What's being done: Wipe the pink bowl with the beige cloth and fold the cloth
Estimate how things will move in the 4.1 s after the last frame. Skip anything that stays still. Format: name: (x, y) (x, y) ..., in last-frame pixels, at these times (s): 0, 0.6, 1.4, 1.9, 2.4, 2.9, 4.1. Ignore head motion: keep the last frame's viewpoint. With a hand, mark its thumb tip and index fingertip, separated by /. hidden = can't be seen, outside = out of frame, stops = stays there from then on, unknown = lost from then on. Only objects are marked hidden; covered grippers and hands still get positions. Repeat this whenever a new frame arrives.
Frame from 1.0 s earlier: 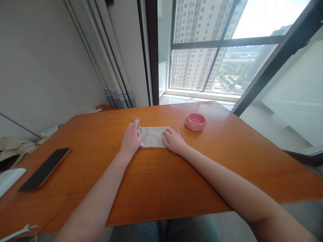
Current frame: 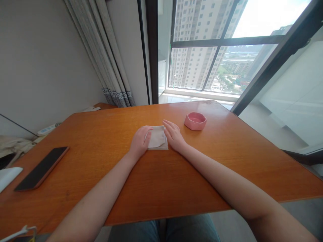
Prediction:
beige cloth: (157, 137) (192, 141) (208, 142) stops
pink bowl: (195, 121) (195, 121) (195, 121) (195, 121) (195, 121) (195, 121) (155, 130)
left hand: (151, 133)/(154, 130) (152, 135)/(154, 135) (155, 144)/(158, 143) (155, 144)/(157, 142) (155, 144)/(158, 145) (156, 145)/(158, 146) (156, 143)/(156, 140)
right hand: (164, 132)/(161, 124) (200, 144)/(196, 145) (155, 141)/(149, 135) (155, 141)/(149, 136) (156, 142)/(150, 139) (155, 142)/(150, 138) (156, 141)/(156, 141)

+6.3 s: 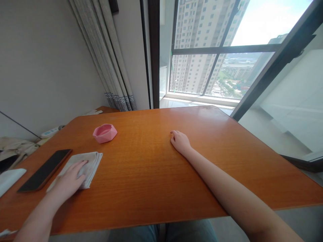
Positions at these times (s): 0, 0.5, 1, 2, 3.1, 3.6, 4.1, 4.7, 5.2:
beige cloth: (80, 169) (76, 171) (76, 171) (76, 171) (76, 171) (80, 170) (108, 162) (164, 134) (160, 137)
pink bowl: (105, 133) (105, 133) (105, 133) hidden (157, 135) (157, 137) (157, 137) (155, 135) (153, 133)
left hand: (84, 169)/(89, 160) (164, 141)/(165, 138) (165, 143)/(164, 144) unknown
right hand: (173, 137)/(171, 133) (166, 141)/(163, 137) (165, 139)/(164, 140) (165, 138)/(163, 141) (166, 136)/(164, 131) (166, 133)/(162, 131) (167, 133)/(164, 129) (173, 123)/(163, 127) (162, 144)/(157, 137)

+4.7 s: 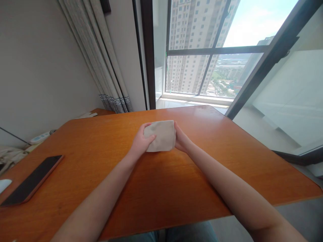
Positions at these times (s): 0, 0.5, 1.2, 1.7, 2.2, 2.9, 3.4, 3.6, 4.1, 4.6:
left hand: (156, 134)/(151, 124) (147, 135)/(148, 136) (145, 137)/(144, 129) (148, 138)/(145, 129) (150, 139)/(145, 132) (147, 141)/(146, 133) (149, 140)/(146, 133) (151, 139)/(147, 131) (149, 138)/(147, 127) (150, 141)/(148, 131)
right hand: (170, 124)/(159, 129) (159, 146)/(153, 139) (157, 142)/(155, 145) (156, 144)/(155, 146) (156, 143)/(156, 145) (158, 142)/(159, 144) stops

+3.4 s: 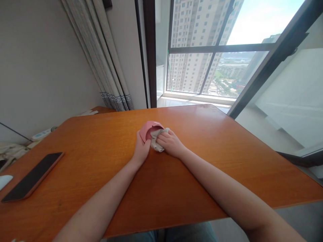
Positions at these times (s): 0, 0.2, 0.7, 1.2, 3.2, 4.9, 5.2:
left hand: (149, 139)/(146, 132) (151, 137)/(147, 129) (149, 137)/(147, 125) (151, 140)/(149, 130) unknown
right hand: (158, 142)/(158, 143) (158, 141)/(159, 143) (156, 141)/(158, 143) (158, 142)/(159, 143) (163, 141)/(155, 132) (159, 141)/(155, 136) (163, 140)/(158, 138)

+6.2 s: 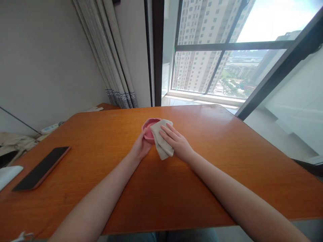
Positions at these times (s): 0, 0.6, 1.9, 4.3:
beige cloth: (163, 138) (164, 140) (159, 139) (171, 132)
right hand: (165, 142)/(158, 133) (166, 142)/(159, 136) (164, 143)/(159, 132) (170, 130)/(166, 123)

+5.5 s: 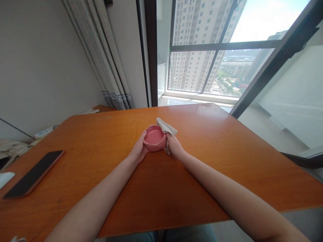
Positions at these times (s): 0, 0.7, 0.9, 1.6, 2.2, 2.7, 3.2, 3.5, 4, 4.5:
beige cloth: (167, 130) (164, 130) (169, 130) (164, 128) (166, 134) (168, 130) (169, 131) (165, 138) (169, 135) (167, 135)

